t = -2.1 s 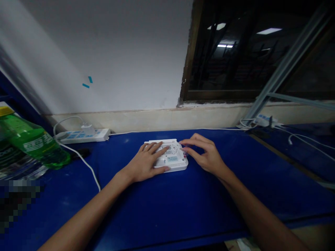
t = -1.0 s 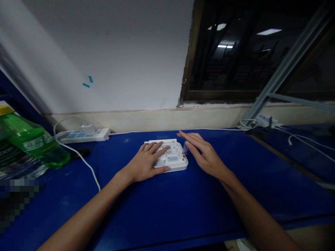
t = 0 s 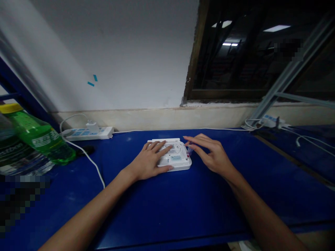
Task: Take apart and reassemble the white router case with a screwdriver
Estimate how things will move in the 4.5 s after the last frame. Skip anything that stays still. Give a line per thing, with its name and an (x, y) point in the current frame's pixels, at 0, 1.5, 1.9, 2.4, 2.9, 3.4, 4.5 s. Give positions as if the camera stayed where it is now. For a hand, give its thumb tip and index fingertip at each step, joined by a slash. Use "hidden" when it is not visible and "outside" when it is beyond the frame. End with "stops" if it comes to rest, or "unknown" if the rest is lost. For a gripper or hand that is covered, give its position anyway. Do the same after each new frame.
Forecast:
small clear-handled screwdriver: (189, 151) (191, 147) (198, 141) (191, 148) (190, 154) (189, 157) (188, 156)
left hand: (172, 169)/(174, 146) (161, 171)/(169, 152) (168, 184)/(172, 150) (172, 181)/(173, 150) stops
right hand: (192, 146)/(183, 136) (188, 153)/(184, 136) (193, 146)/(198, 126) (186, 156)/(186, 138) (186, 153)/(183, 142) (189, 150)/(183, 143) (189, 149)/(181, 143)

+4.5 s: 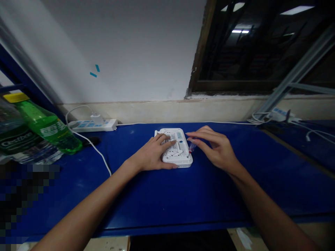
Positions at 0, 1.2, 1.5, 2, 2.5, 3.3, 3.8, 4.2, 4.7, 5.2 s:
left hand: (176, 170)/(177, 141) (176, 170)/(177, 141) (176, 170)/(177, 141) (177, 169)/(179, 141) (176, 170)/(178, 141) (177, 169)/(179, 141) (177, 169)/(179, 141) (177, 169)/(178, 141) (176, 169)/(177, 142) (169, 174)/(175, 141)
right hand: (194, 141)/(186, 134) (194, 144)/(185, 135) (195, 141)/(185, 128) (193, 143)/(183, 133) (191, 144)/(185, 136) (192, 142)/(184, 135) (191, 145)/(183, 138) (192, 145)/(183, 137) (193, 150)/(181, 144) (189, 148)/(198, 147)

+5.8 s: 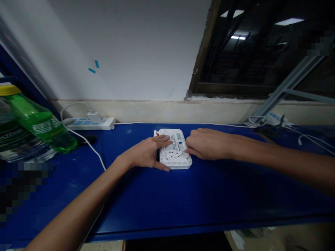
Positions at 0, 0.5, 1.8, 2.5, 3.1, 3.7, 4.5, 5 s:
white router: (174, 149) (173, 148) (166, 150) (165, 152) (180, 134) (172, 142) stops
small clear-handled screwdriver: (187, 151) (188, 153) (204, 134) (204, 136) (202, 137) (194, 137) (194, 137) (196, 140)
left hand: (168, 173)/(175, 142) (168, 173)/(175, 142) (151, 162)/(167, 143) (188, 156)/(182, 133) (181, 143)/(178, 107) (160, 159)/(162, 127) (164, 159)/(163, 130) (144, 137)/(142, 142)
right hand: (188, 151)/(194, 151) (193, 154)/(194, 157) (201, 142)/(194, 141) (198, 134)/(196, 135) (198, 139)/(196, 137) (192, 139)/(192, 138) (193, 138)/(193, 136) (190, 128)/(188, 128)

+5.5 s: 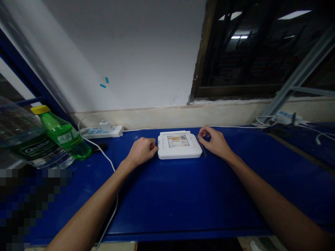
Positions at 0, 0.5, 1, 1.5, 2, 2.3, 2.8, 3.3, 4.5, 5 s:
left hand: (153, 147)/(152, 151) (156, 145)/(154, 148) (155, 146)/(154, 147) (153, 148)/(153, 149) (154, 150)/(154, 149) (154, 147)/(154, 148) (155, 148)/(154, 149) (157, 149)/(155, 149) (180, 140)/(177, 132) (199, 159)/(202, 130)
right hand: (199, 136)/(199, 134) (197, 138)/(193, 136) (196, 140)/(193, 139) (196, 142)/(193, 141) (197, 141)/(194, 141) (196, 141)/(194, 141) (196, 141)/(194, 141) (194, 141)/(193, 142) (204, 132)/(205, 134) (199, 143)/(202, 143)

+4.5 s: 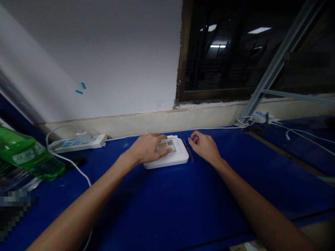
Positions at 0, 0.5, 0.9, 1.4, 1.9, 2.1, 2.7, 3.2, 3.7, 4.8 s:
white router: (166, 153) (167, 152) (174, 141) (161, 159) (163, 159) stops
small clear-handled screwdriver: (187, 148) (188, 145) (190, 144) (188, 140) (183, 141) (183, 138) (174, 140) (175, 139) (175, 140) (173, 141)
left hand: (166, 146)/(164, 138) (186, 164)/(189, 134) (179, 142)/(162, 103) (145, 179)/(147, 137) (155, 170)/(153, 140) (158, 179)/(157, 145) (158, 179)/(157, 145) (158, 178)/(157, 145) (167, 177)/(167, 147) (168, 178)/(165, 147)
right hand: (191, 136)/(192, 138) (188, 147)/(191, 147) (190, 146)/(191, 146) (187, 141)/(188, 143) (183, 139)/(184, 142) (182, 139)/(181, 139) (175, 145)/(175, 144) (169, 136)/(168, 134) (167, 134)/(168, 134) (168, 136)/(165, 135)

